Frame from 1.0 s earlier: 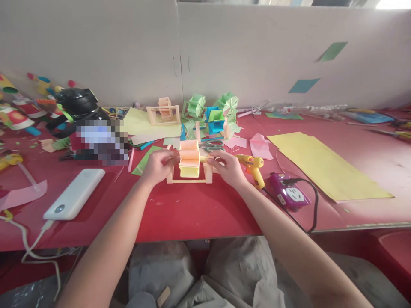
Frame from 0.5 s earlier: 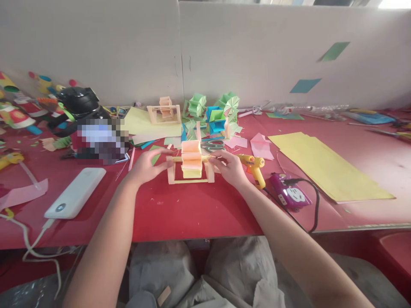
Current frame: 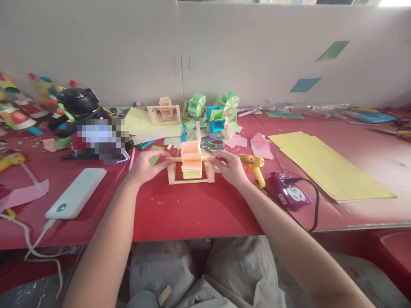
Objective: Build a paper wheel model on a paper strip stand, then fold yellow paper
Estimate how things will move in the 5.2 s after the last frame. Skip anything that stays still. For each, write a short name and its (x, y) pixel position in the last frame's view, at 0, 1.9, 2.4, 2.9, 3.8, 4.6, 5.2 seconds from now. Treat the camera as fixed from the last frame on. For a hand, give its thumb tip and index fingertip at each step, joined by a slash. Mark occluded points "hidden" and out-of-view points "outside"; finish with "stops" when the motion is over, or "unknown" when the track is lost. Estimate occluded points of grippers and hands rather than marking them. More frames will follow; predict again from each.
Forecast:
left hand: (175, 160)/(171, 158) (137, 149)/(143, 158) (134, 141)/(142, 147) (147, 148)/(153, 153) (132, 146)/(142, 148) (138, 144)/(147, 150) (128, 143)/(139, 141)

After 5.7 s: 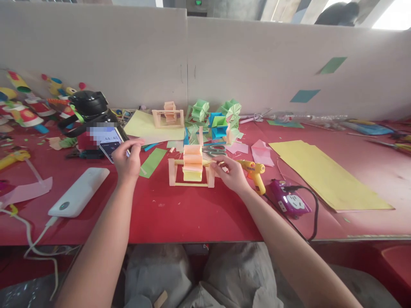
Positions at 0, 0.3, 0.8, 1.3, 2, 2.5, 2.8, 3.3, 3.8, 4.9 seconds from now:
left hand: (138, 145)/(145, 145) (156, 156)/(162, 148) (132, 150)/(142, 147) (134, 144)/(144, 144) (162, 165)/(171, 152) (176, 164)/(173, 163) (175, 164)/(174, 163) (175, 164)/(174, 165) (173, 163)/(173, 164) (178, 165)/(176, 164)

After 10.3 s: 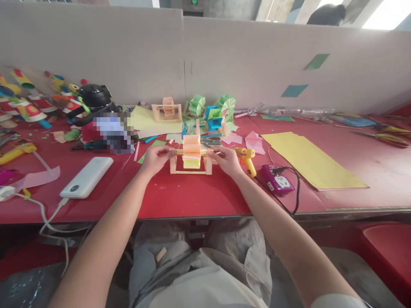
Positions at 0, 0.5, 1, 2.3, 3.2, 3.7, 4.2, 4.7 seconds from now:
peach and yellow paper wheel model on stand: (191, 155) (191, 155) (191, 154) (187, 145) (188, 144) (187, 144) stops
left hand: (177, 151)/(174, 152) (178, 151)/(175, 152) (176, 150)/(173, 149) (171, 143)/(171, 144) (171, 143)/(171, 144) (170, 143)/(170, 144) (170, 149)/(170, 143) (170, 145)/(173, 146)
right hand: (208, 152)/(208, 153) (208, 152)/(209, 156) (210, 151)/(209, 151) (200, 162)/(197, 155) (199, 161)/(200, 161) (200, 160)/(200, 163) (202, 158)/(201, 153) (207, 145)/(200, 140)

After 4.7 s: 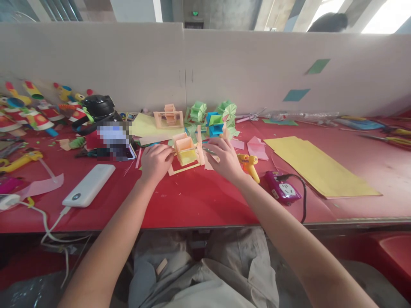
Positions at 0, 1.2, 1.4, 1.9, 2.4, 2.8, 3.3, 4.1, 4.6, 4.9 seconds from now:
peach and yellow paper wheel model on stand: (186, 153) (191, 154) stops
left hand: (171, 152)/(174, 153) (176, 150)/(179, 152) (181, 151)/(185, 153) (181, 152)/(185, 153) (180, 153)/(185, 153) (181, 152)/(185, 153) (179, 156)/(181, 148) (176, 152)/(176, 153) stops
right hand: (208, 152)/(201, 147) (202, 145)/(198, 149) (206, 149)/(203, 152) (205, 151)/(202, 156) (207, 151)/(202, 155) (207, 151)/(202, 156) (210, 153)/(202, 143) (202, 159)/(206, 164) (199, 161)/(206, 168) (201, 160)/(198, 154)

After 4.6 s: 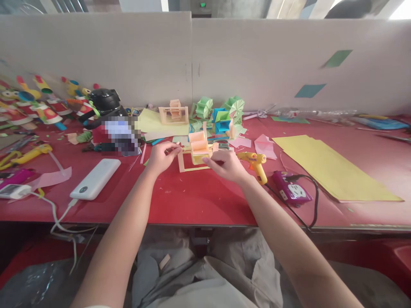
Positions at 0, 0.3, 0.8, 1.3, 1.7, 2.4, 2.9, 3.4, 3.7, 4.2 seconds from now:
peach and yellow paper wheel model on stand: (198, 151) (199, 150) (199, 150) (198, 150) (193, 144) (191, 152) (194, 148) stops
left hand: (181, 148)/(181, 150) (181, 148)/(182, 150) (181, 148)/(182, 150) (181, 148)/(182, 150) (175, 144)/(176, 146) (168, 147)/(171, 143) (174, 143)/(173, 136) (180, 147)/(177, 144) (175, 146)/(169, 134) (154, 140)/(161, 139)
right hand: (205, 158)/(211, 165) (207, 157)/(204, 151) (209, 156)/(205, 151) (209, 157)/(204, 150) (205, 160)/(215, 170) (201, 160)/(209, 157) (214, 143)/(210, 146) (218, 145)/(216, 139) (216, 147)/(216, 141) (217, 147)/(216, 142)

